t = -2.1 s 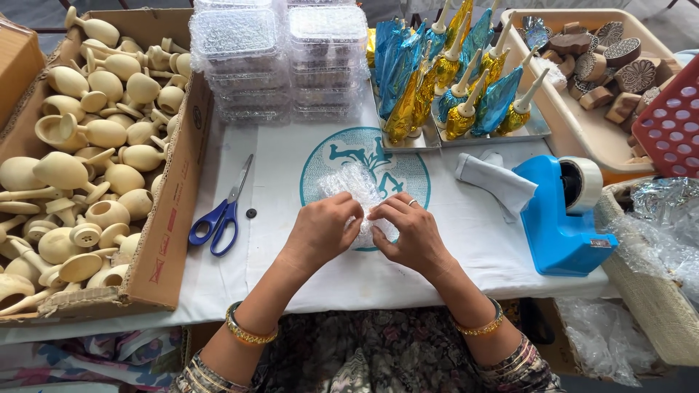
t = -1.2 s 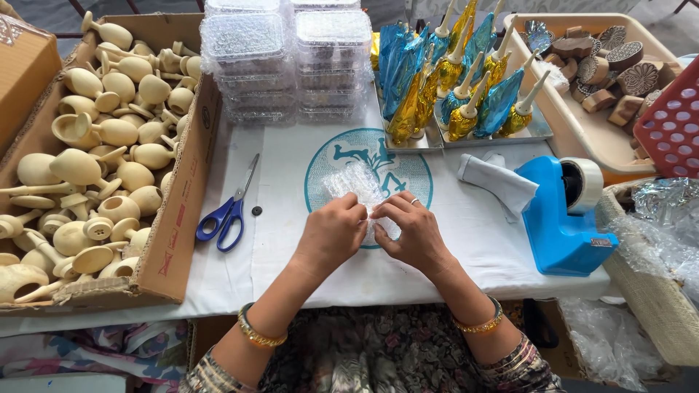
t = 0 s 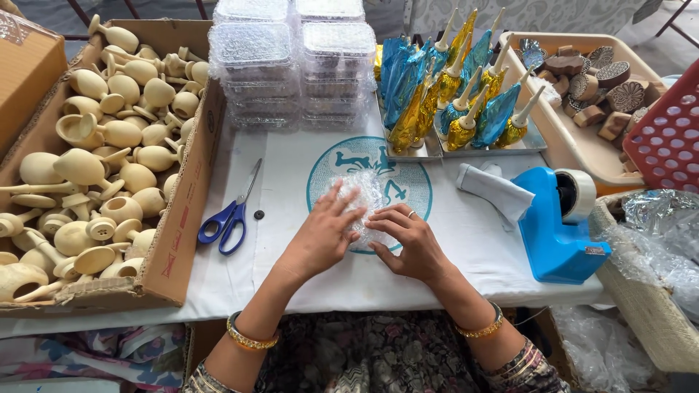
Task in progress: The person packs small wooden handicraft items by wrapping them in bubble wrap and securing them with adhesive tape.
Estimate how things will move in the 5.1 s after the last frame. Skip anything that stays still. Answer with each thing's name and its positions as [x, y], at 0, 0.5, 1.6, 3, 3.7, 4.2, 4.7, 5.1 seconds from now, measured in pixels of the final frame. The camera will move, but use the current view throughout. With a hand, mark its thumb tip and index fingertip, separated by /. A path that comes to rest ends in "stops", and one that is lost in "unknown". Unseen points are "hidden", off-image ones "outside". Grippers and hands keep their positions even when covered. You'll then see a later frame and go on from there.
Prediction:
bubble-wrapped clear plastic box: [360, 211] [363, 211] [354, 213] [342, 133] outside outside outside outside
left hand: [358, 234]/[364, 204] [364, 220]/[367, 194] [360, 243]/[354, 162] [310, 143]/[303, 126] outside outside outside outside
right hand: [370, 245]/[368, 227] [369, 240]/[367, 224] [366, 250]/[361, 223] [371, 140]/[379, 126] outside outside outside [261, 0]/outside

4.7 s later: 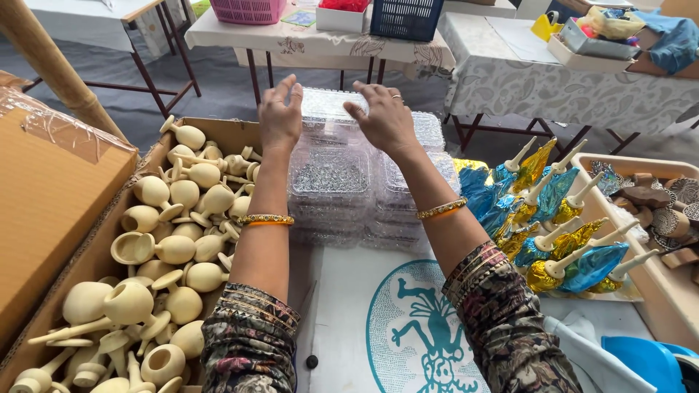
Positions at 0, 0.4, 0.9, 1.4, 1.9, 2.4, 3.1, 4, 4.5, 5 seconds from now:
left hand: [299, 88]/[295, 80] [303, 87]/[289, 73] [284, 83]/[273, 68] outside/[283, 308] [106, 355]/[88, 296] outside outside outside outside outside
right hand: [345, 102]/[361, 82] [335, 121]/[348, 90] [370, 132]/[376, 79] [439, 371]/[418, 337] [433, 379]/[419, 346] [602, 358]/[586, 359] outside [660, 214]/[679, 193] [686, 176]/outside unknown

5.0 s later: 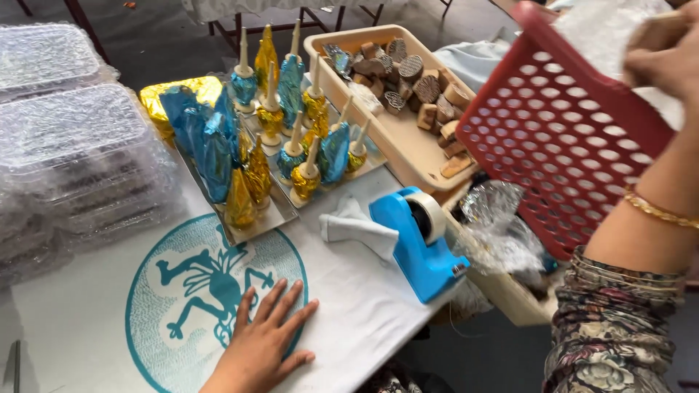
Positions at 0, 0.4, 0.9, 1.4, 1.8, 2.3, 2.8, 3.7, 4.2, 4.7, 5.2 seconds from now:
oval carved wooden printing block: hidden [599, 90] [643, 74] [307, 312] [251, 310] [237, 319] [242, 320] [230, 333] [156, 299] [205, 291] [184, 275]
leaf-shaped carved wooden printing block: hidden hidden hidden [288, 320] [258, 310] [262, 311] [279, 320] [279, 331] stops
pale grey wiping cloth: [357, 229] [357, 229] [357, 229] [357, 229] [357, 229] [357, 229] [357, 229] [286, 277] [152, 302] [226, 263] [206, 273]
left hand: [318, 355]/[315, 301] [322, 355]/[321, 299] [321, 357]/[319, 303] [247, 291]/[261, 269] [223, 286]/[234, 270] [232, 341]/[244, 297] [237, 335]/[218, 309] [237, 368]/[238, 308] [191, 312]/[159, 265] [234, 311]/[186, 265] [210, 302]/[156, 255]

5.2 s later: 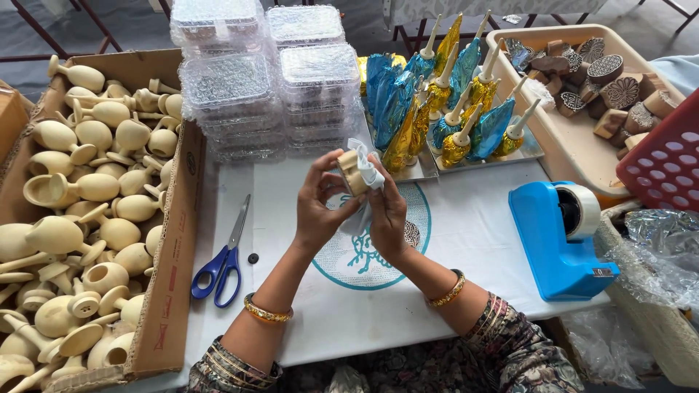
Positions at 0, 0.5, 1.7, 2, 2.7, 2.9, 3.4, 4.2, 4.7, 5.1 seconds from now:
oval carved wooden printing block: [354, 172] [365, 181] [353, 191] [333, 171] [336, 182] [318, 180] [366, 202] [358, 197] [351, 196] [342, 192]
pale grey wiping cloth: [367, 178] [374, 195] [362, 183] [353, 207] [351, 206] [337, 210] [388, 200] [378, 196] [362, 194] [364, 199]
left hand: [363, 199]/[342, 152] [371, 208]/[357, 163] [367, 208]/[356, 178] [348, 185]/[326, 147] [336, 190]/[333, 159] [309, 184]/[310, 157] [362, 211]/[361, 180] [363, 201]/[347, 184] [362, 208]/[356, 172] [349, 205]/[336, 169]
right hand: [375, 186]/[369, 162] [383, 175]/[371, 152] [373, 186]/[364, 162] [361, 196]/[358, 171] [357, 199]/[349, 179] [343, 217]/[338, 195] [406, 194]/[375, 168] [383, 188]/[381, 154] [369, 195]/[367, 167] [367, 195]/[358, 173]

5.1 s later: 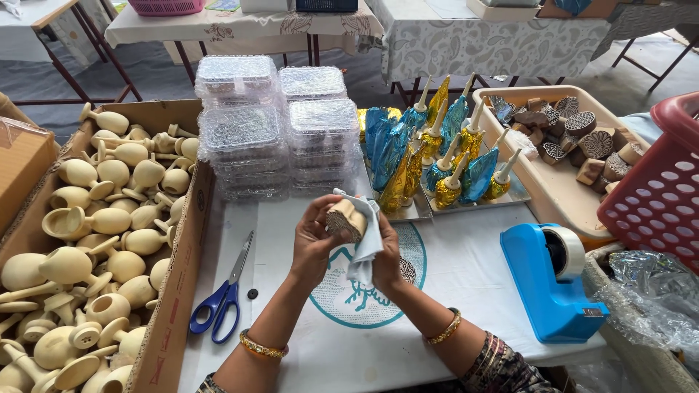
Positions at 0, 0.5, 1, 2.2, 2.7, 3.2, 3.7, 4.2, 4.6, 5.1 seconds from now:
oval carved wooden printing block: [345, 222] [345, 227] [334, 223] [299, 219] [316, 218] [338, 222] [334, 215] [346, 237] [328, 252] [307, 264]
pale grey wiping cloth: [366, 229] [364, 226] [350, 231] [326, 246] [356, 220] [359, 220] [353, 207] [364, 224] [354, 229] [362, 202]
left hand: [352, 234]/[340, 201] [362, 241]/[356, 209] [345, 224]/[326, 210] [302, 207]/[319, 197] [330, 219]/[329, 187] [359, 233]/[339, 198] [339, 216]/[329, 187] [340, 217]/[349, 196] [337, 217]/[351, 207] [339, 252]/[336, 232]
right hand: [368, 226]/[360, 205] [371, 223]/[368, 199] [361, 226]/[359, 203] [341, 242]/[338, 216] [366, 219]/[357, 205] [364, 226]/[363, 203] [356, 221]/[355, 191] [374, 210]/[364, 189] [358, 216]/[352, 192] [363, 202]/[356, 189]

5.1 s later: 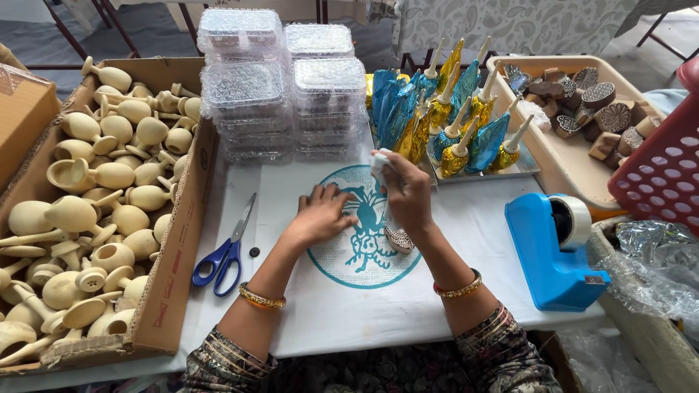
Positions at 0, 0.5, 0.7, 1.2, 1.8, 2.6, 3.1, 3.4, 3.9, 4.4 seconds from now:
oval carved wooden printing block: [331, 218] [323, 235] stops
leaf-shaped carved wooden printing block: [399, 237] [389, 202] [359, 178] [357, 183] [351, 189] [334, 179] [335, 178] [346, 184] [341, 177] [336, 186]
pale grey wiping cloth: [381, 166] [394, 188] [376, 167] [367, 174] [368, 178] [359, 202] [358, 191] [368, 190] stops
left hand: [354, 220]/[350, 200] [349, 176]/[356, 171] [352, 175]/[371, 165] [354, 187]/[373, 176] [337, 189]/[350, 171] [335, 176]/[345, 171] [332, 173]/[347, 171] [341, 176]/[357, 176] [339, 174]/[351, 168] [357, 186]/[348, 165]
right hand: [382, 165]/[376, 152] [376, 219]/[381, 188] [366, 176]/[365, 150] [362, 189]/[352, 168] [364, 192]/[365, 159] [360, 192]/[357, 188] [358, 192]/[356, 187] [367, 185]/[365, 176] [366, 187]/[365, 177] [372, 181]/[369, 169]

